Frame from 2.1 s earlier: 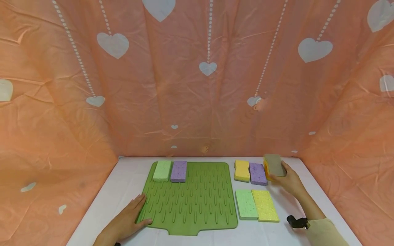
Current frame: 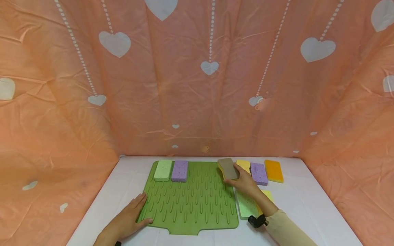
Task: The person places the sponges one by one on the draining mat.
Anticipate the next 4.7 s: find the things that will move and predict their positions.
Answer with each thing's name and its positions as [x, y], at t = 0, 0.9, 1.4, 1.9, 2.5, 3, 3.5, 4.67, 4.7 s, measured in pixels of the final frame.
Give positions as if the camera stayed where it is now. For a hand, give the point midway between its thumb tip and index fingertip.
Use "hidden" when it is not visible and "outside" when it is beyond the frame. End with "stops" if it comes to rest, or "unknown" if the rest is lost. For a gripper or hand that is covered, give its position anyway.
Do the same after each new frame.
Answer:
brown-topped yellow scouring sponge: [228, 169] [210, 169] [203, 170] [200, 169] stops
right hand: [228, 171] [209, 171] [201, 171] [197, 171] [196, 174] [197, 175] [196, 177] [208, 174] [209, 174]

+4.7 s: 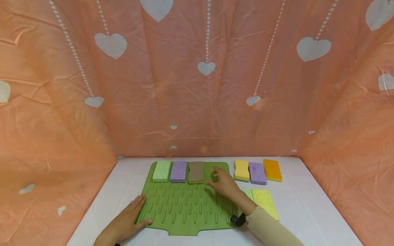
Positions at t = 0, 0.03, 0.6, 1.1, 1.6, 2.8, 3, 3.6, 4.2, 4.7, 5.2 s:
right hand: [207, 174] [208, 174] [225, 172] [238, 172] [248, 171] [269, 171] [271, 172] stops

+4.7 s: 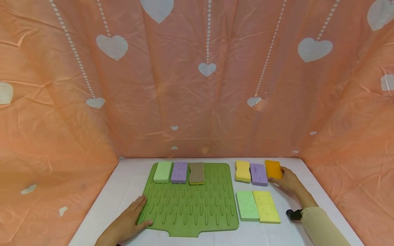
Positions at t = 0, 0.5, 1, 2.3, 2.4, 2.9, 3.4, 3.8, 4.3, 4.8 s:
orange sponge: [273, 170] [274, 170] [276, 167] [256, 167] [253, 168] [242, 169] [235, 171] [231, 171] [224, 171] [219, 171]
right hand: [274, 173] [275, 174] [278, 171] [256, 171] [253, 172] [243, 173] [236, 175] [231, 175] [225, 175] [218, 175]

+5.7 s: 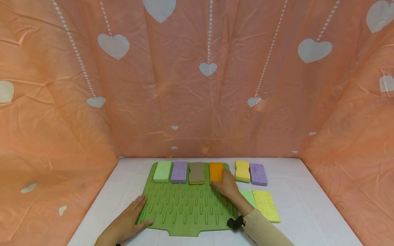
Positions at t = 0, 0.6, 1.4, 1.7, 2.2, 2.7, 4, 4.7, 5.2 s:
right hand: [216, 176] [216, 175] [227, 176] [233, 179] [244, 183] [252, 189] [264, 204] [264, 207] [263, 207]

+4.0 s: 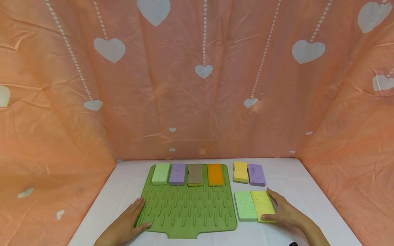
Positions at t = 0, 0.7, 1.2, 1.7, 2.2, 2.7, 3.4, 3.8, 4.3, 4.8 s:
pale yellow rectangular sponge: [263, 206] [263, 206] [264, 206] [267, 202] [260, 196] [248, 195] [225, 195] [217, 195] [205, 197] [194, 197]
right hand: [262, 203] [262, 207] [262, 207] [266, 203] [259, 198] [246, 197] [225, 197] [216, 198] [205, 199] [194, 200]

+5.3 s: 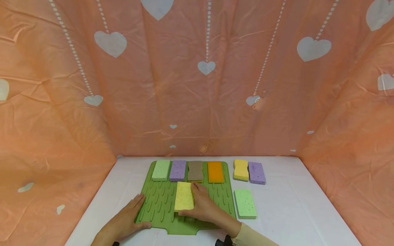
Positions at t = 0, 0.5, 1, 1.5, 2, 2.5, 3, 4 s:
pale yellow rectangular sponge: [184, 196] [173, 198] [163, 198] [159, 199] stops
right hand: [183, 197] [172, 199] [163, 199] [158, 200] [156, 199] [156, 200] [156, 198] [171, 194]

